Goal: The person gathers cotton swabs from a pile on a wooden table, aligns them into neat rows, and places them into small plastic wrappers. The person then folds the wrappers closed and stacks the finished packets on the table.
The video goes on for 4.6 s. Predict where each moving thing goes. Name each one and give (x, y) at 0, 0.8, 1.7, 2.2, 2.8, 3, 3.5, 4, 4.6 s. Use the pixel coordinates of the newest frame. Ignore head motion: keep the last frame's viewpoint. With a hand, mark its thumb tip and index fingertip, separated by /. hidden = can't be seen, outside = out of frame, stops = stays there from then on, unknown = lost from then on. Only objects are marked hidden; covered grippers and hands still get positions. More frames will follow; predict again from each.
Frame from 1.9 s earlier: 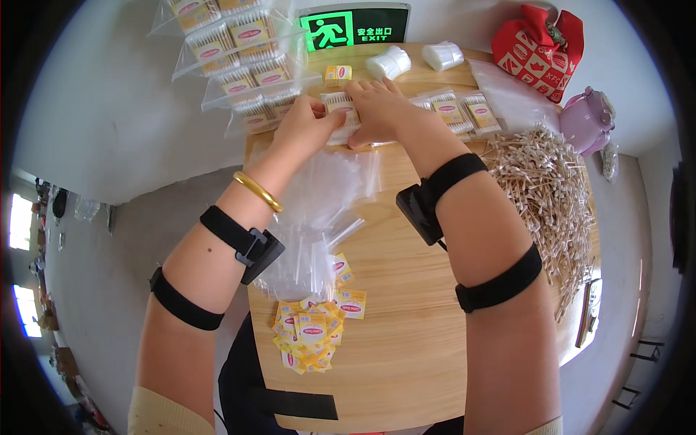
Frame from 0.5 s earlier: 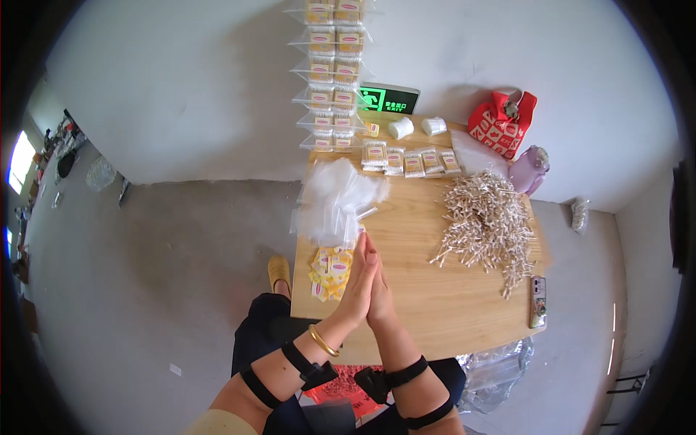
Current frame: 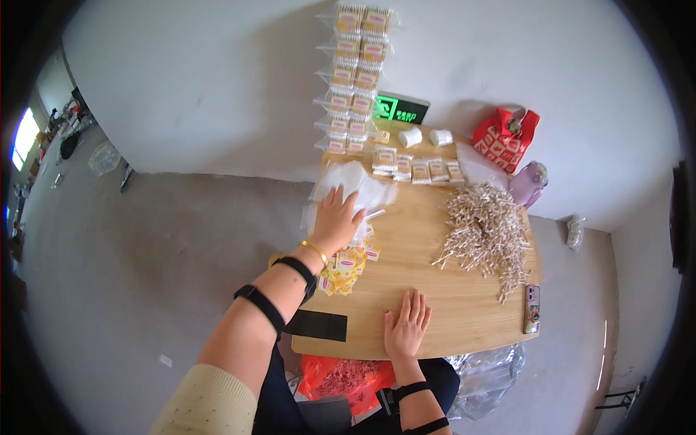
small clear plastic wrapper: hidden (346, 249) (310, 389) (314, 373) (304, 380) (297, 391) (285, 380) (265, 323) (280, 315)
left hand: (364, 211)/(355, 190) (344, 253)/(335, 238) (321, 367)/(320, 366) (316, 373)/(312, 367) (302, 378)/(295, 353) (316, 393)/(309, 358) (295, 390)/(289, 366) (274, 334)/(271, 312) (285, 331)/(289, 303)
right hand: (387, 314)/(408, 294) (389, 314)/(405, 297) (331, 370)/(331, 365) (311, 368)/(329, 370) (312, 368)/(329, 374) (303, 373)/(315, 378) (300, 372)/(306, 373) (330, 358)/(331, 359) (333, 351)/(333, 355)

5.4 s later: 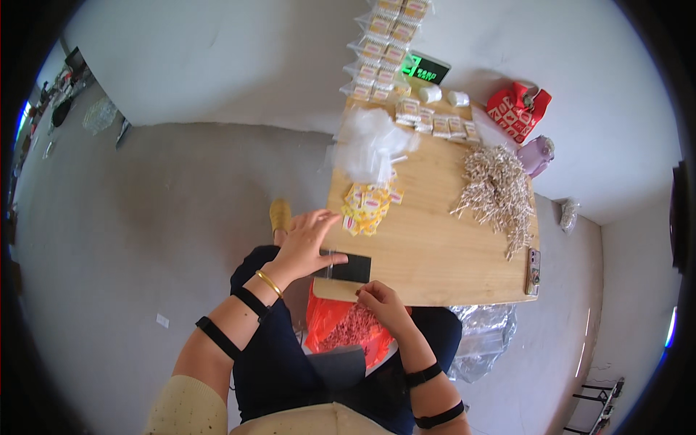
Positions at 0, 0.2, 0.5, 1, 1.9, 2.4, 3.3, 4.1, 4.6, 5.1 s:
left hand: (344, 259)/(338, 215) (332, 191)/(308, 165) (330, 160)/(310, 153) (344, 168)/(339, 152) (374, 141)/(364, 118) (376, 136)/(365, 123) (375, 156)/(372, 125) (371, 153)/(373, 119) (359, 181)/(376, 148) (366, 182)/(376, 143)
right hand: (359, 292)/(357, 294) (386, 254)/(384, 251) (398, 201)/(399, 193) (378, 181)/(386, 173) (397, 144)/(415, 138) (380, 181)/(400, 160) (393, 181)/(400, 175) (393, 220)/(400, 201) (383, 204)/(385, 190) (390, 209)/(391, 191)

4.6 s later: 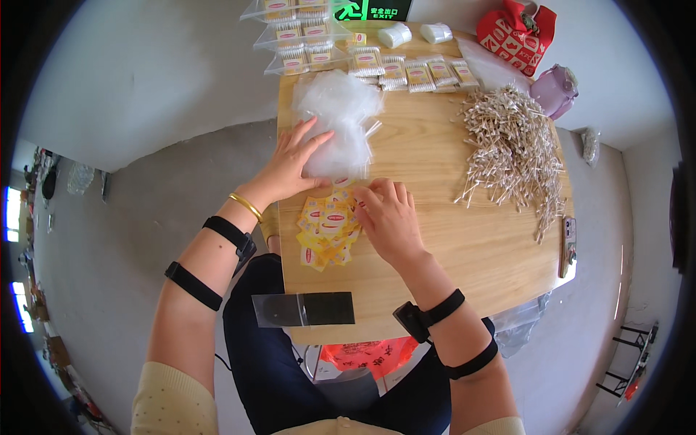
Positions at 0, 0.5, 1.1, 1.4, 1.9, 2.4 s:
left hand: (325, 184)/(334, 134) (332, 184)/(331, 128) (324, 257)/(308, 186) (347, 248)/(325, 194) (302, 269)/(267, 223) (406, 305)/(398, 267)
right hand: (360, 211)/(357, 192) (370, 215)/(367, 191) (348, 225)/(344, 198) (355, 231)/(368, 196) (407, 266)/(422, 239) (399, 288)/(415, 260)

